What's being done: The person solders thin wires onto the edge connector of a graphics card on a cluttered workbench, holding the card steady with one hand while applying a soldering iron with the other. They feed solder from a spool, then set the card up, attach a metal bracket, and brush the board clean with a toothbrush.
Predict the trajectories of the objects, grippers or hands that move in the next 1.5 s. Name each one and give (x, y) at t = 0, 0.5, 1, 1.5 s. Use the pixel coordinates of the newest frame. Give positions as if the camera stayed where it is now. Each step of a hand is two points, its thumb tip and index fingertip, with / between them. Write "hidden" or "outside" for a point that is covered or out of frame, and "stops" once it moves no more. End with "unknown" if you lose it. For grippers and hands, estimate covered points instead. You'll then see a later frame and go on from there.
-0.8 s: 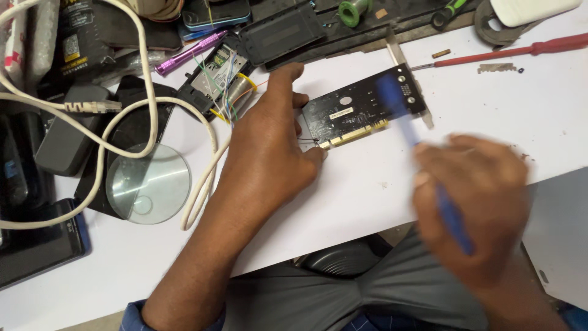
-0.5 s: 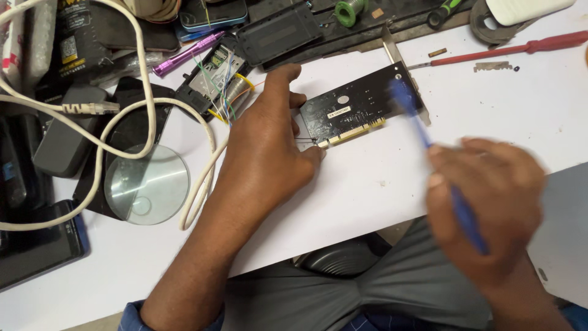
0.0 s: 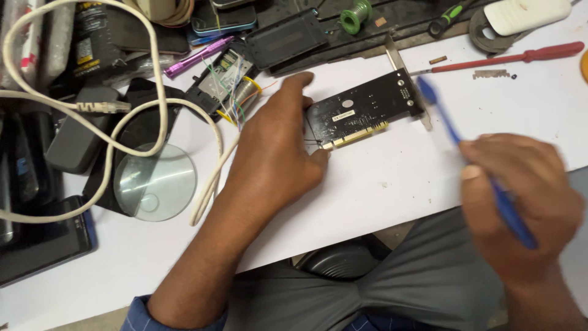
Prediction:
black circuit card with metal bracket: (365, 107) (386, 80) (370, 106) (356, 108)
blue toothbrush: (473, 163) (523, 123) (518, 127) (436, 174)
red screwdriver: (501, 60) (501, 60) (509, 79) (501, 79)
left hand: (322, 144)/(309, 73) (339, 115)/(335, 105) (327, 108)/(322, 103) (341, 148)/(318, 86)
right hand: (474, 165)/(472, 151) (527, 143)/(525, 122) (524, 145)/(521, 123) (433, 182)/(434, 165)

